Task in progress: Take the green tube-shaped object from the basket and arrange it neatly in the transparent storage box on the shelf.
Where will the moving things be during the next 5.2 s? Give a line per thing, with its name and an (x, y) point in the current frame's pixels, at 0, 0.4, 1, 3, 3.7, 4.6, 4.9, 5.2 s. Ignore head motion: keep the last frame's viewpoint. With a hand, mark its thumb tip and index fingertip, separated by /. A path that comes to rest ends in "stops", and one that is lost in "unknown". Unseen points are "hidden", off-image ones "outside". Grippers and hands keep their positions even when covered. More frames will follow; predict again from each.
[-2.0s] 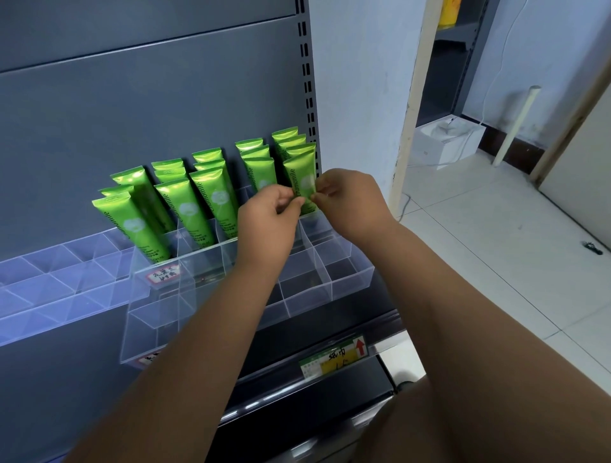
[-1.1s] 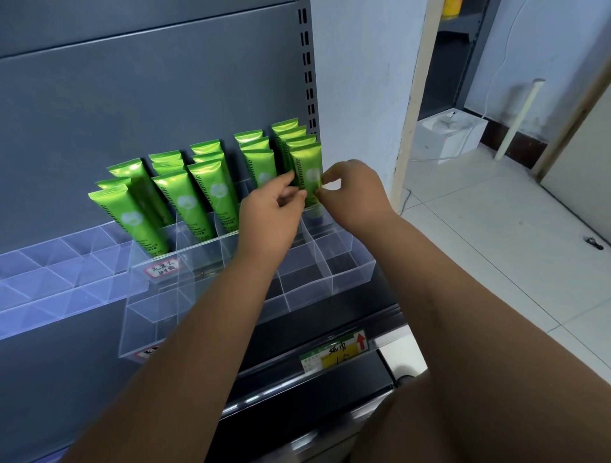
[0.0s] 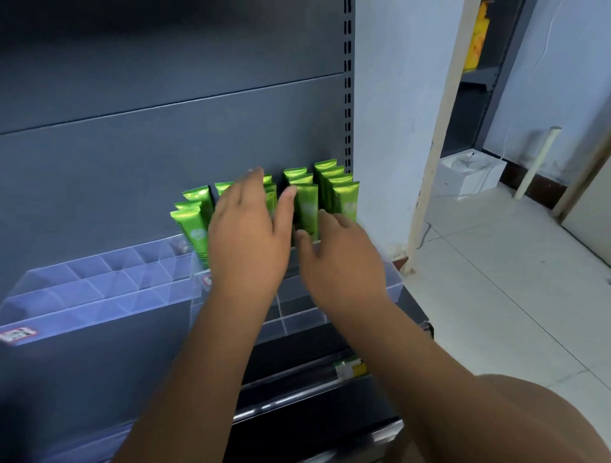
left hand: (289, 187)/(259, 173) outside unknown
right hand: (303, 229)/(314, 223) outside unknown

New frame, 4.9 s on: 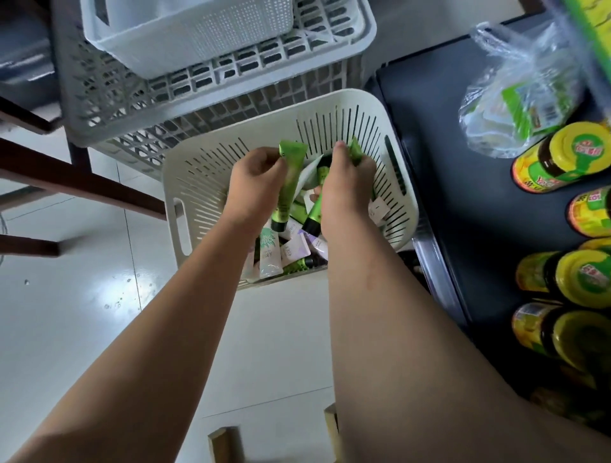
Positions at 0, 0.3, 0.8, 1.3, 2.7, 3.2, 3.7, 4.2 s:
green tube with black cap: (287, 183) (286, 170) hidden hidden hidden hidden hidden hidden
green tube with black cap: (323, 199) (361, 168) hidden hidden hidden hidden hidden hidden
left hand: (282, 162)/(291, 161) (289, 144)/(290, 135) unknown
right hand: (340, 145)/(340, 157) (371, 128)/(361, 135) unknown

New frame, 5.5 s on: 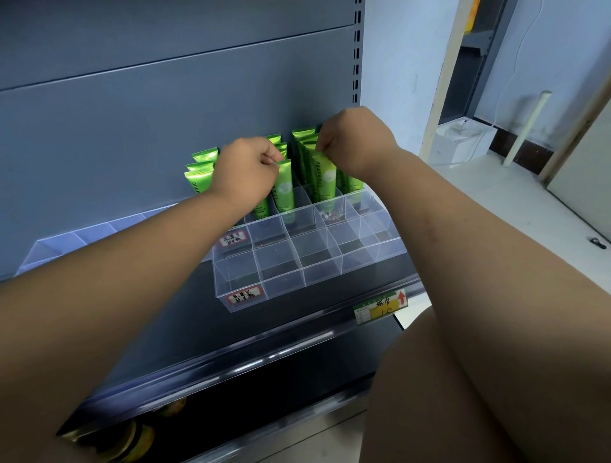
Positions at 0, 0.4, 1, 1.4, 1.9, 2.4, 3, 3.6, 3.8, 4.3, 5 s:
left hand: (267, 166)/(281, 161) (268, 166)/(280, 161) (209, 196)/(184, 196) outside unknown
right hand: (335, 147)/(316, 152) (333, 148)/(316, 151) (231, 181)/(264, 156) (43, 292)/(82, 230) outside outside outside outside outside outside outside

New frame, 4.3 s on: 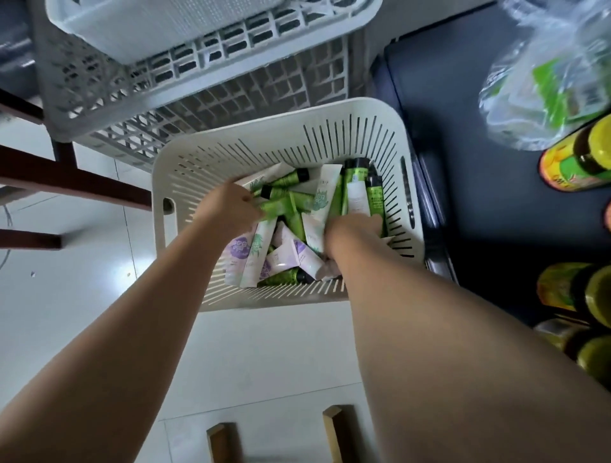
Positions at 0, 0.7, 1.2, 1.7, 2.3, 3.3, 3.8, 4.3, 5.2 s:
green tube with black cap: (274, 207) (287, 178) (340, 50) hidden hidden hidden hidden hidden hidden
green tube with black cap: hidden (339, 189) outside hidden hidden hidden hidden hidden hidden
left hand: (258, 213)/(255, 213) (288, 202)/(285, 198) (334, 176)/(348, 186) unknown
right hand: (334, 244)/(340, 238) (325, 174)/(328, 181) outside unknown

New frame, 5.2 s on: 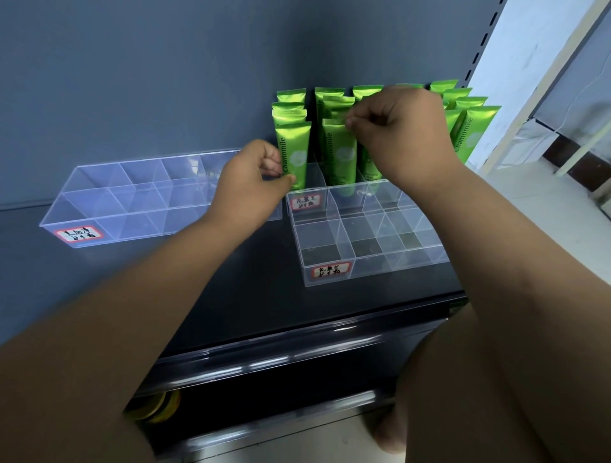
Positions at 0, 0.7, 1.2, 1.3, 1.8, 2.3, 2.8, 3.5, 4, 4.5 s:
green tube with black cap: (341, 156) (348, 155) (349, 152) (350, 153) (353, 154) (354, 152) stops
left hand: (292, 178)/(280, 168) (291, 177)/(280, 168) (289, 177)/(279, 168) (289, 177)/(279, 168) (290, 177)/(280, 170) (291, 176)/(280, 166) (289, 173)/(280, 167) (283, 145)/(253, 121) (214, 184)/(165, 155) outside
right hand: (354, 115)/(348, 120) (371, 118)/(357, 114) (371, 119)/(358, 115) (371, 116)/(360, 114) (384, 114)/(374, 112) (384, 117)/(374, 111) (371, 118)/(358, 113) (319, 136)/(323, 98) (243, 190)/(250, 144) outside

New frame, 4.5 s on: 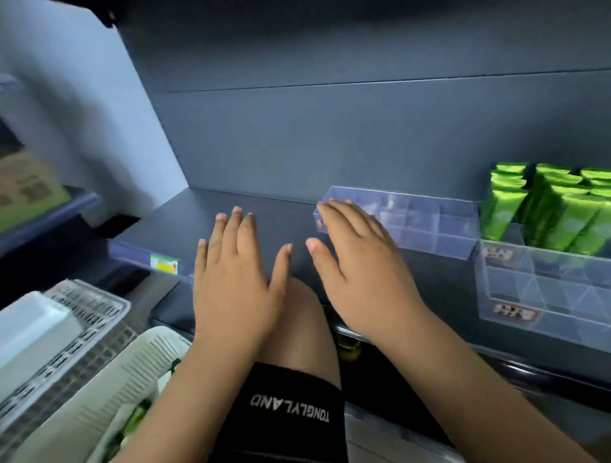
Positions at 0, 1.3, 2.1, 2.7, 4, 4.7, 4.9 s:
green tube with black cap: hidden (113, 415) (125, 417) (106, 418) (174, 197) (490, 222) (527, 236)
green tube with black cap: hidden (169, 368) hidden hidden (199, 180) (545, 239) (574, 254)
left hand: (285, 250)/(248, 221) (115, 426)/(96, 434) (132, 462)/(123, 439) (106, 438)/(86, 442) (181, 216)/(187, 210) (498, 253)/(501, 241) (533, 266)/(533, 254)
right hand: (314, 238)/(322, 202) (170, 386)/(171, 392) (181, 391)/(174, 361) (180, 367)/(184, 368) (203, 221)/(195, 208) (521, 289)/(523, 260) (552, 304)/(555, 272)

